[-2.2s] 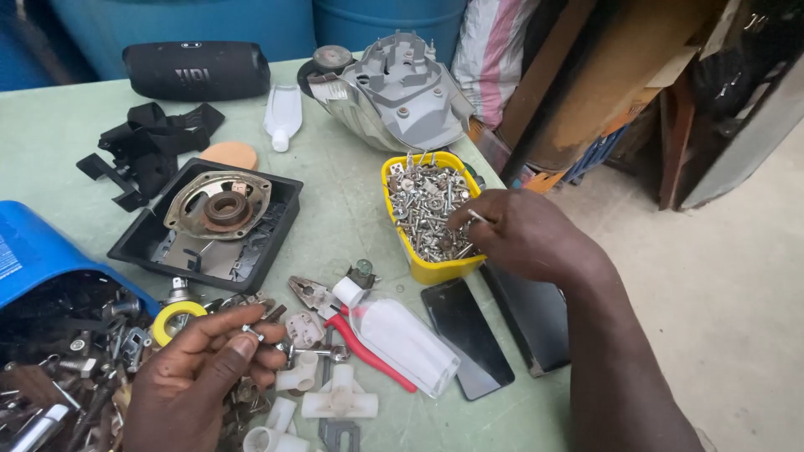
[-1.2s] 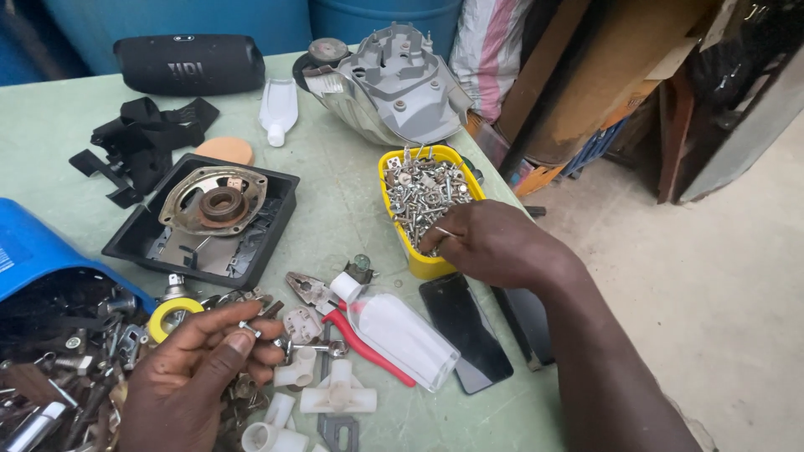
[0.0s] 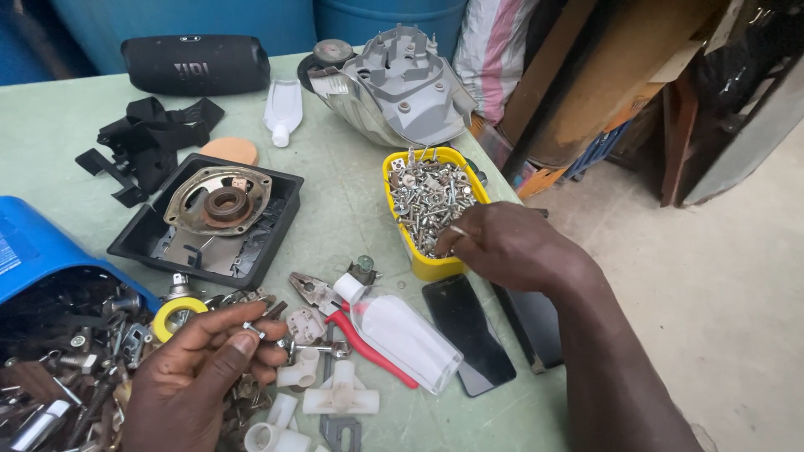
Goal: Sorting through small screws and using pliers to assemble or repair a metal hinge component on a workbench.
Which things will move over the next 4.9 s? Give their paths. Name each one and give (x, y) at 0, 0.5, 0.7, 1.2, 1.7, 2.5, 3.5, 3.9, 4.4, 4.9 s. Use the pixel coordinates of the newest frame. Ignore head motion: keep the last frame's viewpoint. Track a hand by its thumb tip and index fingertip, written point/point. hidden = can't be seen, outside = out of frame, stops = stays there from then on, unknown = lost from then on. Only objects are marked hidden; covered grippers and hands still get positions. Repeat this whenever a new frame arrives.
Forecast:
long thin silver screw: (457, 231) (448, 233) (455, 223) (452, 226) (450, 231) (494, 193) (456, 199) (466, 185) (422, 231) (337, 321)
short silver bolt: (254, 330) (252, 331) (251, 330) (253, 331) (253, 331) (254, 331) (256, 331) (261, 329) (269, 338) (278, 349)
left hand: (250, 337)/(261, 307) (247, 337)/(259, 308) (247, 337)/(259, 308) (250, 337)/(261, 307) (249, 337)/(260, 308) (250, 337)/(261, 308) (253, 338)/(266, 306) (261, 345)/(259, 313) (277, 344)/(277, 324) (281, 355)/(273, 334)
right hand: (458, 235)/(438, 257) (448, 239)/(421, 249) (460, 227)/(432, 237) (452, 230)/(429, 237) (442, 234)/(461, 255) (480, 200)/(464, 196) (438, 208)/(433, 212) (440, 195)/(427, 181) (389, 253)/(382, 237) (303, 349)/(286, 338)

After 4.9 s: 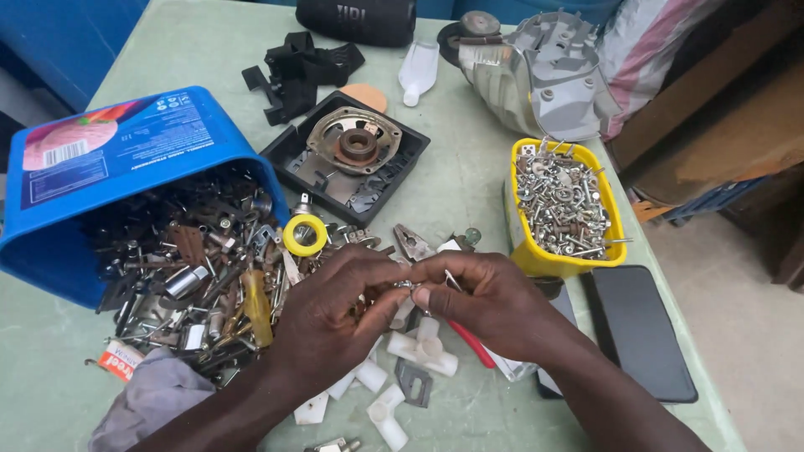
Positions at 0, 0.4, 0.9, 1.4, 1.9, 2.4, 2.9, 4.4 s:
long thin silver screw: (452, 279) (453, 270) (451, 273) (493, 242) (493, 245) (606, 216) (605, 221) (612, 216)
small silver machine screw: hidden hidden (411, 278) (451, 242) (453, 242) (561, 211) (562, 219) (569, 218)
white plastic corner connector: (398, 312) (398, 312) (398, 312) (398, 312) (400, 316) (403, 322) (399, 279) (399, 279)
left hand: (401, 291)/(406, 270) (400, 296)/(414, 267) (405, 293)/(412, 269) (395, 285)/(408, 273) (400, 325)/(415, 304) (381, 322)/(414, 298) (348, 270)/(375, 241) (363, 269)/(381, 245)
right hand: (417, 294)/(400, 279) (423, 284)/(415, 281) (421, 282)/(417, 284) (463, 250)/(456, 244) (462, 247)/(456, 240) (575, 218)/(573, 228) (577, 225)/(572, 230) (580, 217)/(577, 235)

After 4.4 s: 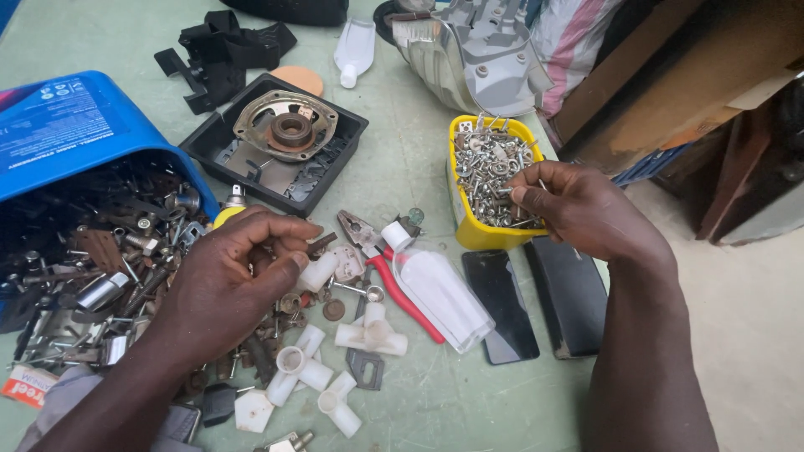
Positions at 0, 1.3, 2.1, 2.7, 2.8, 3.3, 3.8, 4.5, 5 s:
long thin silver screw: (543, 186) (595, 169) (589, 178) (562, 184) (562, 184) (551, 188) (549, 188) (551, 190) (529, 197)
small silver machine screw: (505, 191) (548, 165) (543, 178) (519, 186) (517, 187) (506, 191) (505, 191) (506, 193) (485, 203)
white plastic four-way connector: (373, 335) (373, 335) (373, 335) (373, 335) (373, 335) (373, 335) (364, 380) (367, 387) (367, 387)
metal rod with round end: (362, 291) (362, 291) (362, 291) (362, 291) (362, 291) (362, 291) (353, 331) (357, 320) (357, 320)
white plastic corner connector: (317, 271) (317, 271) (304, 267) (297, 265) (296, 265) hidden hidden (306, 279) (311, 265)
flat gray slotted metal bracket: (364, 368) (364, 368) (364, 368) (364, 368) (364, 368) (364, 368) (362, 406) stops
left hand: (300, 259)/(318, 232) (295, 239)/(306, 229) (310, 250)/(316, 229) (315, 264)/(321, 245) (317, 271)/(321, 243) (338, 315)/(359, 292) (312, 330)/(336, 330) (303, 294)/(307, 273) (307, 281)/(324, 249)
right hand: (514, 190)/(513, 206) (559, 165)/(555, 178) (554, 179)/(550, 190) (530, 191)/(533, 193) (530, 192)/(532, 192) (518, 195)/(522, 197) (516, 196)/(519, 198) (516, 195)/(517, 194) (496, 207)/(498, 202)

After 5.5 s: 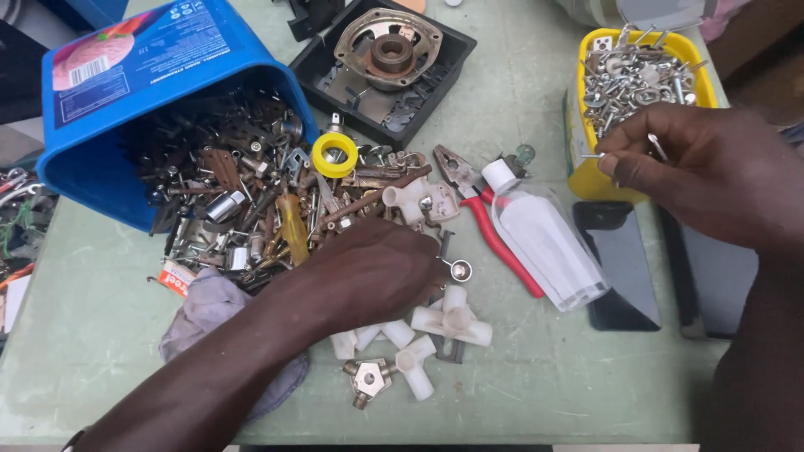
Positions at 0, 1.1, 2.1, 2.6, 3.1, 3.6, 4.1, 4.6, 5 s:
long thin silver screw: (657, 147) (520, 244) hidden hidden hidden hidden hidden hidden hidden
small silver machine screw: (592, 157) hidden (476, 195) (462, 188) (459, 186) (456, 182) (458, 183) (462, 191) (465, 198)
left hand: (427, 279)/(406, 296) (446, 279)/(441, 293) (449, 214)/(450, 203) (447, 203)/(448, 186) (453, 203)/(447, 184) (450, 198)/(439, 183) (448, 199)/(456, 156) (454, 197)/(458, 209) (465, 212)/(463, 195)
right hand: (611, 161)/(614, 160) (512, 267)/(518, 272) (493, 196)/(489, 182) (482, 199)/(484, 185) (478, 188)/(479, 185) (480, 189)/(480, 191) (474, 192)/(476, 191) (473, 197)/(478, 195) (486, 177)/(484, 202)

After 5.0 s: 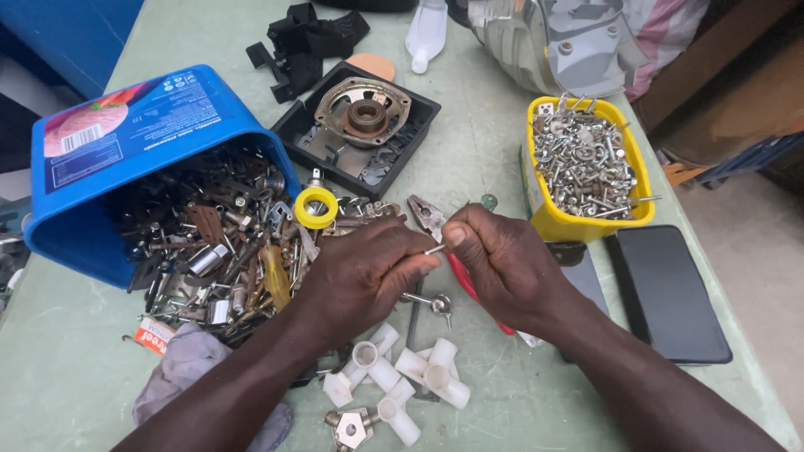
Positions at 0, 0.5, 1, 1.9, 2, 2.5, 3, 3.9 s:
small silver machine screw: (435, 250) (436, 249) (436, 240) (438, 224) (435, 224) (426, 235) (428, 230) (436, 239)
left hand: (434, 263)/(433, 247) (431, 265)/(428, 246) (424, 259)/(416, 269) (410, 228)/(417, 227) (412, 232)/(411, 228) (416, 245)/(412, 229) (421, 246)/(424, 222) (427, 248)/(428, 229)
right hand: (451, 231)/(452, 252) (451, 226)/(478, 258) (442, 248)/(450, 251) (446, 234)/(446, 215) (448, 235)/(446, 221) (441, 242)/(440, 236) (443, 236)/(444, 232) (458, 219)/(455, 259)

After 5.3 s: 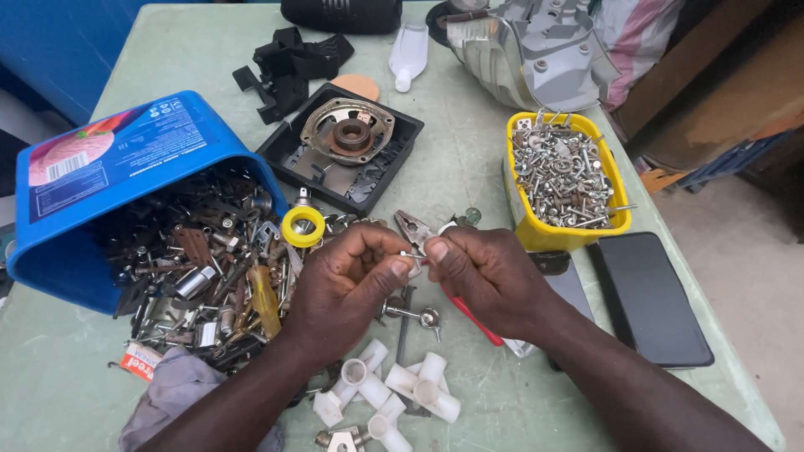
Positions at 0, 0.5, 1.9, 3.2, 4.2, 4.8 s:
left hand: (405, 258)/(412, 247) (404, 256)/(410, 247) (412, 268)/(411, 265) (411, 278)/(403, 281) (404, 279)/(393, 307) (403, 275)/(402, 276)
right hand: (437, 244)/(433, 284) (436, 244)/(439, 291) (432, 252)/(447, 280) (428, 259)/(442, 290) (425, 272)/(423, 278) (434, 257)/(427, 262)

